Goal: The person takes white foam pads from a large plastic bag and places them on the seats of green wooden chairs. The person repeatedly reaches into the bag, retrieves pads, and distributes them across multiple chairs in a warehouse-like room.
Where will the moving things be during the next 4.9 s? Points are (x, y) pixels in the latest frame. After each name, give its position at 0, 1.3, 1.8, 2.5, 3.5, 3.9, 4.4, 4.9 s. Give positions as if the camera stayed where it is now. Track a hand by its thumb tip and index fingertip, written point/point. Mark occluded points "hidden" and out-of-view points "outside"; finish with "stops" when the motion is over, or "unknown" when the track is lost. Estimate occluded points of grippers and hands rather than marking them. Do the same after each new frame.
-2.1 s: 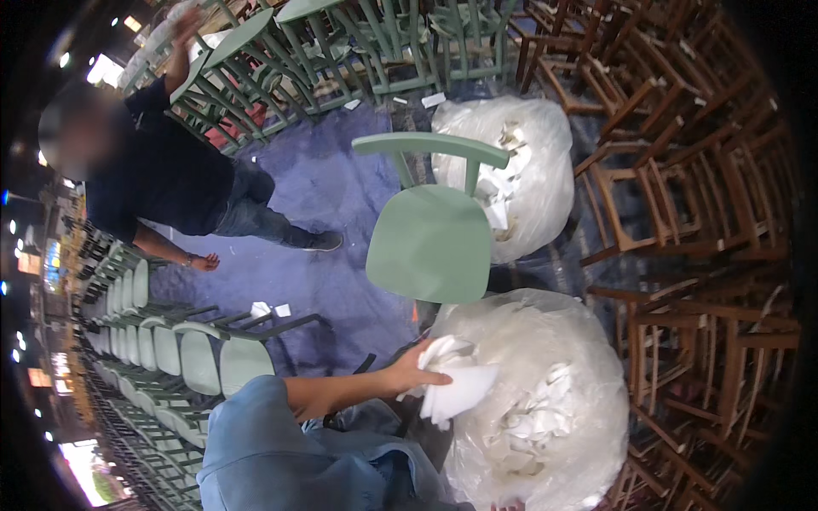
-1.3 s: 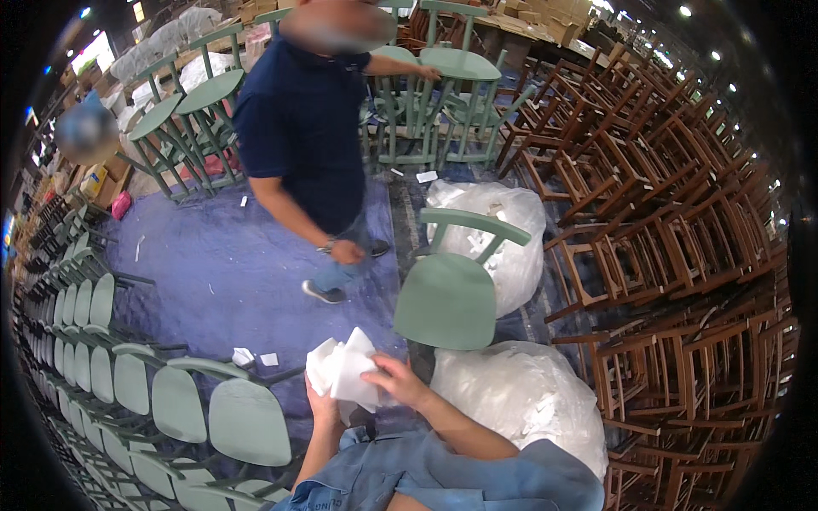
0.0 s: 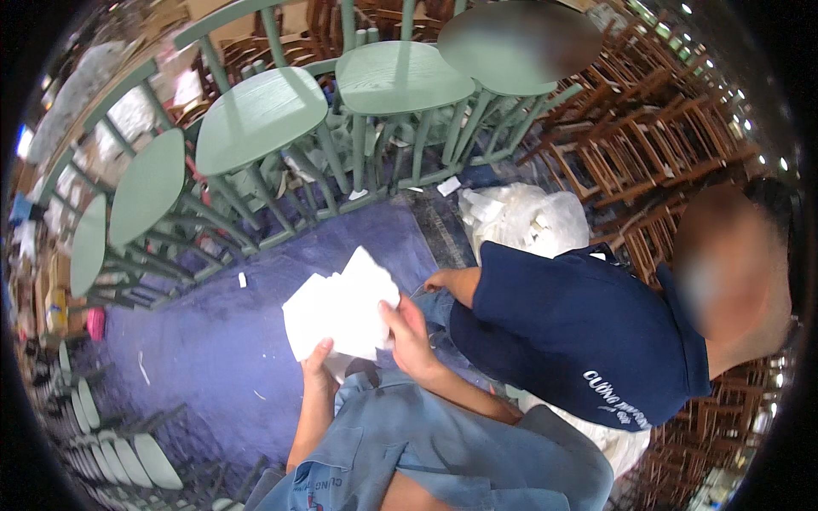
stack of white foam pads: (339, 310) (357, 77) (401, 75) (419, 79) (440, 47) (444, 44) (414, 63) (428, 59)
white foam pad: hidden (436, 54) (444, 54) (454, 54) (462, 48) stops
white foam pad: hidden hidden hidden hidden (455, 58) (466, 60) (517, 49) (511, 47)
left hand: (325, 344)/(324, 322) (337, 72)/(347, 79) (381, 63)/(395, 79) (405, 66)/(408, 78) (442, 45)/(431, 47) (451, 44)/(437, 39) (413, 56)/(406, 69) (428, 53)/(418, 65)
right hand: (379, 305)/(370, 292) (451, 48)/(446, 53) (444, 57)/(441, 61) (464, 46)/(462, 54) (458, 43)/(457, 50) (469, 46)/(465, 49) (521, 41)/(525, 51) (514, 40)/(528, 40)

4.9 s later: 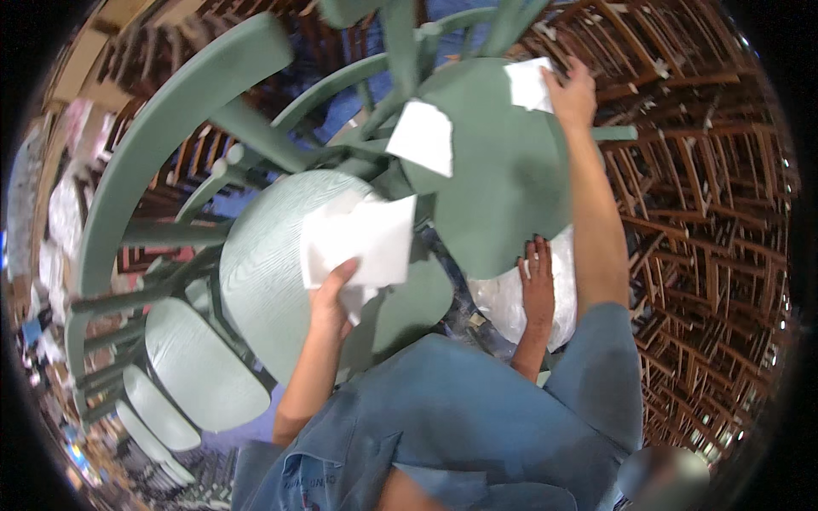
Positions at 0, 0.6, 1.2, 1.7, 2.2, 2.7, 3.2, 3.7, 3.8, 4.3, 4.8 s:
stack of white foam pads: (355, 245) (382, 248) (401, 245) (417, 228) (394, 218) (402, 235) (413, 240) (423, 247) (423, 253) (413, 281) (357, 273)
white foam pad: hidden hidden hidden (490, 228) (581, 171) (594, 158) (589, 161) (598, 169) stops
white foam pad: hidden hidden hidden hidden hidden hidden hidden (453, 244) (450, 249) (455, 276) (487, 259)
left hand: (349, 264)/(341, 243) (377, 265)/(367, 230) (382, 260)/(374, 234) (418, 247)/(417, 221) (398, 234)/(379, 214) (404, 253)/(389, 232) (415, 259)/(404, 238) (413, 242)/(422, 227) (412, 246)/(418, 231) (392, 273)/(410, 258) (342, 273)/(359, 253)
right hand: (537, 69)/(564, 62) (425, 241)/(435, 223) (469, 238)/(479, 224) (496, 231)/(494, 210) (597, 186)/(599, 179) (613, 164)/(611, 164) (602, 161)/(618, 164) (468, 246)/(466, 231) (461, 252)/(459, 234) (442, 293)/(459, 266) (491, 272)/(507, 258)

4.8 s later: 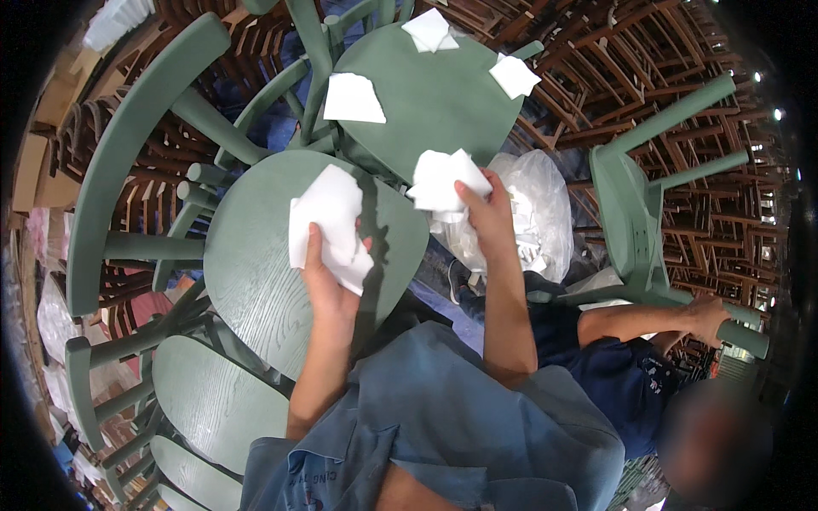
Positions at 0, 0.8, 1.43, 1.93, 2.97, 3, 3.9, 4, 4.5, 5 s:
stack of white foam pads: (330, 225) (318, 244) (321, 266) (314, 390) (308, 446) (306, 448) (332, 431) (327, 436) (328, 440) (336, 433)
white foam pad: (353, 100) (359, 123) (352, 128) stops
left hand: (315, 225)/(327, 210) (303, 246)/(313, 237) (306, 270)/(313, 264) (301, 400)/(309, 372) (303, 440)/(295, 434) (303, 444)/(295, 439) (332, 434)/(321, 426) (325, 438)/(316, 431) (325, 442)/(317, 435) (335, 435)/(324, 427)
right hand: (452, 185)/(464, 172) (359, 134)/(367, 104) (406, 45)/(417, 27) (394, 385)/(396, 376) (436, 425)/(437, 422) (435, 429)/(436, 427) (437, 437)/(437, 433) stops

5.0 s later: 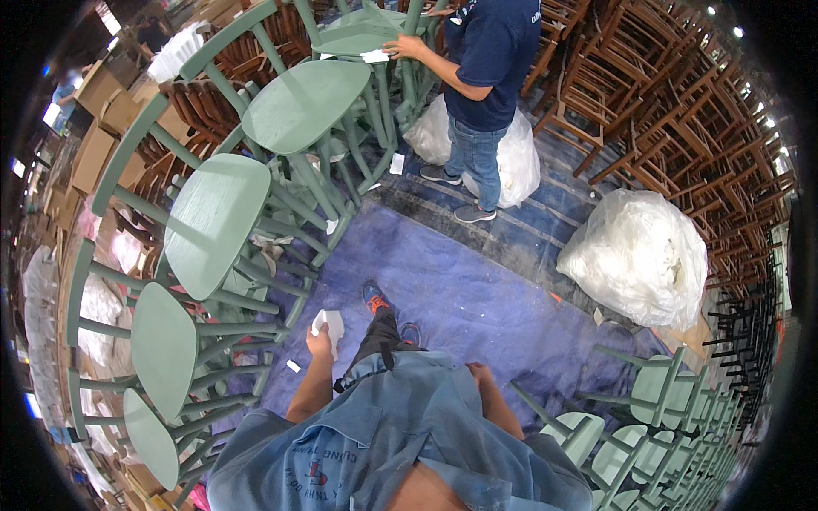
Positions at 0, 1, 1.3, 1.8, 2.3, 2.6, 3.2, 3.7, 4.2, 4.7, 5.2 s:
stack of white foam pads: (329, 327) (324, 336) (324, 338) (322, 341) (326, 329) (327, 332) (398, 294) (391, 269) (373, 236) (341, 182) (333, 176)
left hand: (326, 324)/(317, 321) (322, 334)/(311, 332) (321, 335)/(312, 333) (319, 337)/(309, 336) (323, 327)/(313, 325) (323, 329)/(313, 328) (392, 290)/(391, 282) (363, 266)/(378, 259) (360, 228)/(373, 231) (333, 175)/(340, 177) (325, 169)/(332, 172)
right hand: (464, 363)/(465, 366) (456, 362)/(458, 364) (454, 363)/(456, 365) (454, 361)/(456, 362) (455, 366)/(456, 368) (453, 363)/(455, 365) (419, 290)/(424, 275) (413, 256)/(413, 249) (381, 227)/(389, 216) (350, 176)/(352, 177) (341, 169)/(342, 171)

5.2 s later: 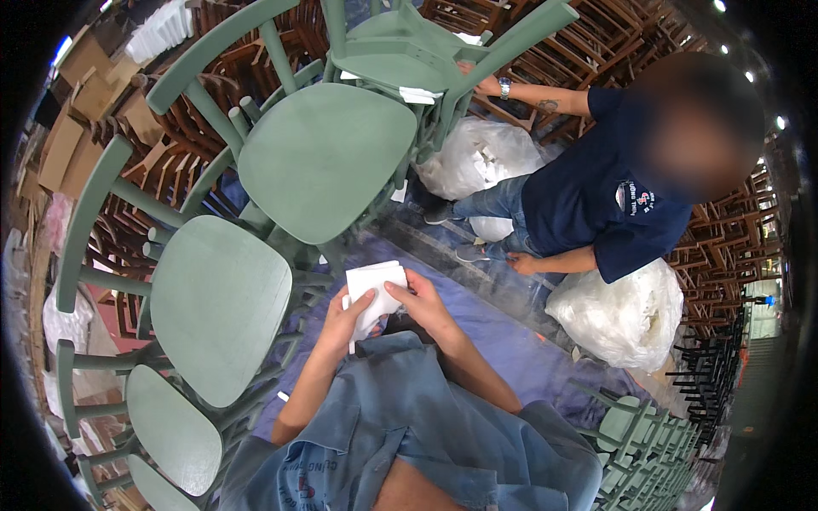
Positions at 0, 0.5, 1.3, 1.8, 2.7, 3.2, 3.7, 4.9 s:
stack of white foam pads: (376, 291) (373, 296) (370, 289) (366, 270) (325, 260) (348, 222) (439, 293) (507, 334)
left hand: (372, 291)/(373, 283) (367, 293)/(369, 286) (357, 286)/(356, 283) (353, 269)/(351, 264) (315, 255)/(308, 257) (338, 212)/(338, 209) (450, 276)/(453, 285) (513, 334)/(512, 325)
right hand: (387, 284)/(383, 276) (388, 291)/(384, 283) (388, 283)/(385, 277) (385, 266)/(386, 263) (331, 84)/(337, 71) (386, 195)/(385, 198) (551, 372)/(549, 374) (557, 480)/(557, 477)

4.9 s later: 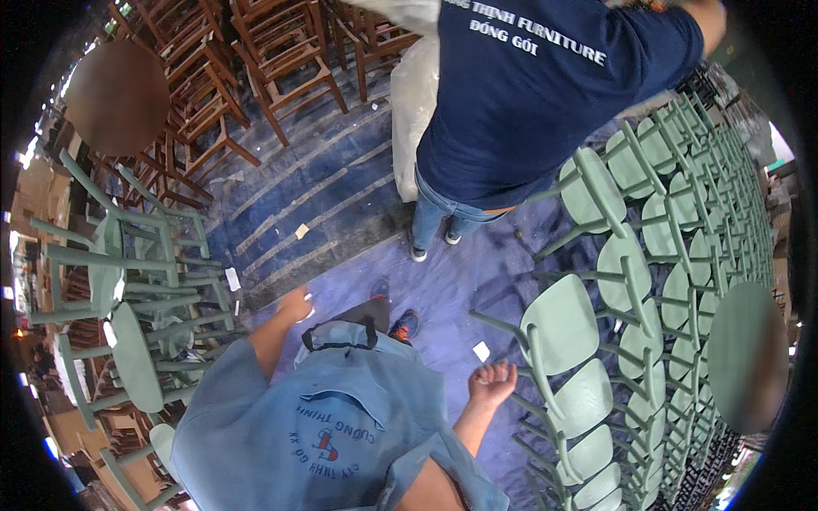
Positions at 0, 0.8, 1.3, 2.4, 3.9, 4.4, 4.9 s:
stack of white foam pads: (308, 307) hidden hidden (271, 247) (337, 171) (300, 133) (312, 86)
large plastic bag of foam pads: (415, 115) (426, 83) (430, 109) (272, 150) (338, 99) (351, 87) (386, 65)
left hand: (309, 302)/(307, 293) (299, 259)/(296, 266) (269, 265)/(267, 271) (267, 248)/(275, 251) (338, 170)/(340, 172) (307, 132)/(317, 131) (320, 82)/(321, 80)
right hand: (518, 363)/(509, 363) (394, 138)/(421, 136) (407, 133)/(419, 143) (268, 208)/(271, 211) (310, 135)/(332, 148) (359, 143)/(364, 145) (389, 141)/(393, 144)

